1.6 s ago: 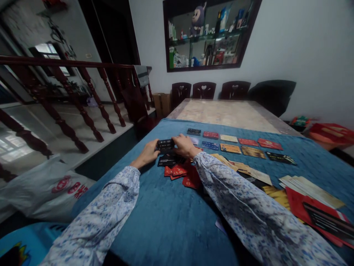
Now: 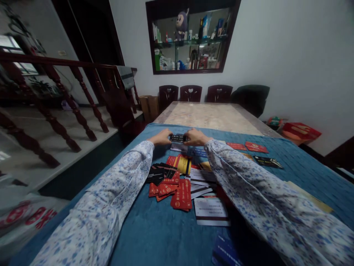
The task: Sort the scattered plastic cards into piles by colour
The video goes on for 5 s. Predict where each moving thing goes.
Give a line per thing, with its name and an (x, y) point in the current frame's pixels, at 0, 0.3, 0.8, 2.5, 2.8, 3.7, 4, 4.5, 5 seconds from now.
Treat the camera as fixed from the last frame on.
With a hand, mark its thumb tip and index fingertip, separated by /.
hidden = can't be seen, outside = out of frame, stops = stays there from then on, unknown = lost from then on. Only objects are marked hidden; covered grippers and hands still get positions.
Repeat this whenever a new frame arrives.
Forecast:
left hand: (169, 143)/(173, 138) (172, 140)/(175, 137) (175, 139)/(178, 136) (173, 141)/(178, 133) (168, 139)/(173, 133) (153, 155)/(156, 156) (148, 163)/(150, 166) (147, 173)/(149, 172) (149, 184)/(153, 172)
right hand: (183, 144)/(185, 140) (187, 141)/(187, 138) (189, 140)/(188, 136) (190, 142)/(188, 136) (189, 139)/(186, 132) (173, 150)/(172, 153) (169, 159)/(168, 161) (160, 176)/(160, 169) (158, 180)/(158, 172)

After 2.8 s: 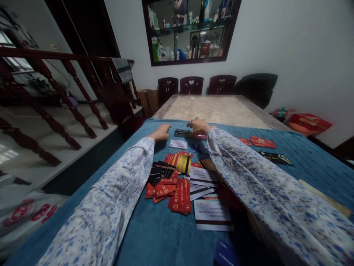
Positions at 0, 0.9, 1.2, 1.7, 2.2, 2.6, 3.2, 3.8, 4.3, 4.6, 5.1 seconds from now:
black card with white lettering: (155, 174) (155, 174) (155, 174) (148, 175) (145, 176) (147, 176) (154, 167) (154, 164) (153, 163) (150, 163) (153, 161)
left hand: (167, 135)/(171, 129) (150, 154)/(154, 154) (145, 162)/(148, 165) (144, 173)/(146, 171) (146, 184)/(151, 171) (143, 179)/(148, 174) (146, 167)/(150, 168) (148, 163)/(154, 162) (147, 162)/(152, 161) (148, 164)/(153, 161) (146, 160)/(149, 158)
right hand: (189, 134)/(186, 128) (171, 148)/(170, 150) (167, 157)/(166, 159) (158, 175)/(158, 168) (155, 179)/(156, 171) (156, 179)/(156, 170) (163, 165)/(161, 165) (158, 163)/(161, 161) (159, 163)/(161, 161) (161, 163)/(160, 162) (160, 157)/(158, 156)

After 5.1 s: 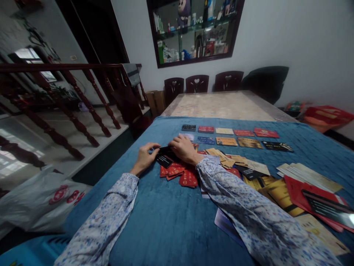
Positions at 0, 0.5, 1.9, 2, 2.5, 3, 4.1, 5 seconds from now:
black card with white lettering: (164, 149) (164, 148) (163, 144) (163, 144) (166, 144) (172, 143) (185, 133) (188, 126)
left hand: (158, 149)/(160, 148) (155, 147)/(159, 147) (156, 151)/(160, 140) (156, 152)/(159, 140) (159, 150)/(161, 140) (165, 149)/(168, 141) (177, 138)/(180, 132) (181, 130)/(184, 125)
right hand: (170, 147)/(168, 147) (171, 145)/(168, 146) (172, 147)/(167, 139) (172, 148)/(168, 138) (174, 148)/(171, 139) (178, 150)/(180, 144) (191, 138)/(191, 134) (194, 130)/(194, 128)

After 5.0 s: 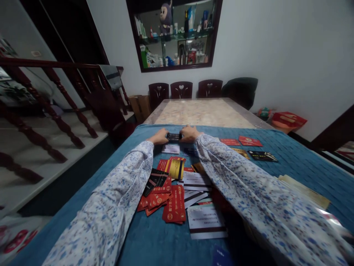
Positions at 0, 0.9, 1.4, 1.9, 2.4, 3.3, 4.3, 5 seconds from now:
gold card with black stripe: (176, 169) (176, 169) (176, 169) (176, 169) (176, 169) (180, 165) (180, 164) (177, 159)
left hand: (166, 141)/(170, 135) (166, 142)/(170, 140) (166, 142)/(170, 139) (165, 142)/(169, 133) (166, 145)/(168, 140) (179, 171)/(174, 169) (180, 162)/(178, 172) (166, 161)/(172, 164)
right hand: (180, 141)/(180, 138) (181, 141)/(181, 138) (181, 141)/(181, 137) (181, 140)/(180, 134) (181, 139)/(177, 140) (186, 161)/(172, 163) (181, 157)/(179, 161) (182, 154)/(180, 156)

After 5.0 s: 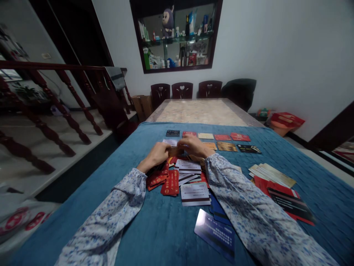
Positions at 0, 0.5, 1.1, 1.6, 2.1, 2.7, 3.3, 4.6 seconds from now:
gold card with black stripe: (175, 151) (173, 150) (173, 150) (173, 149) (173, 148) (174, 149) (189, 149) (224, 144)
left hand: (165, 152)/(171, 155) (164, 150)/(169, 147) (164, 155)/(168, 147) (165, 154)/(168, 147) (168, 154)/(168, 148) (168, 156)/(169, 151) (182, 156)/(183, 151) (216, 150)/(217, 146)
right hand: (180, 146)/(177, 148) (182, 151)/(176, 146) (180, 152)/(176, 144) (182, 152)/(176, 143) (182, 152)/(179, 146) (182, 154)/(181, 149) (197, 155)/(198, 150) (233, 150)/(232, 148)

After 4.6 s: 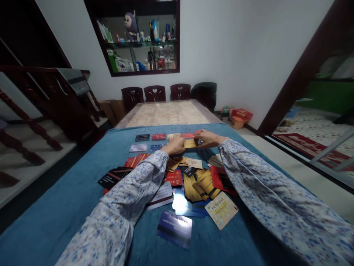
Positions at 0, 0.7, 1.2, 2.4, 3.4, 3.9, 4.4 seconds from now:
left hand: (183, 150)/(184, 146) (185, 149)/(186, 145) (185, 149)/(186, 145) (185, 148)/(187, 145) (184, 147)/(187, 145) (176, 149)/(178, 147) (162, 156)/(166, 153)
right hand: (198, 147)/(197, 145) (198, 148)/(197, 144) (199, 148)/(197, 145) (201, 146)/(197, 144) (201, 145)/(197, 142) (193, 145)/(189, 143) (179, 151)/(175, 148)

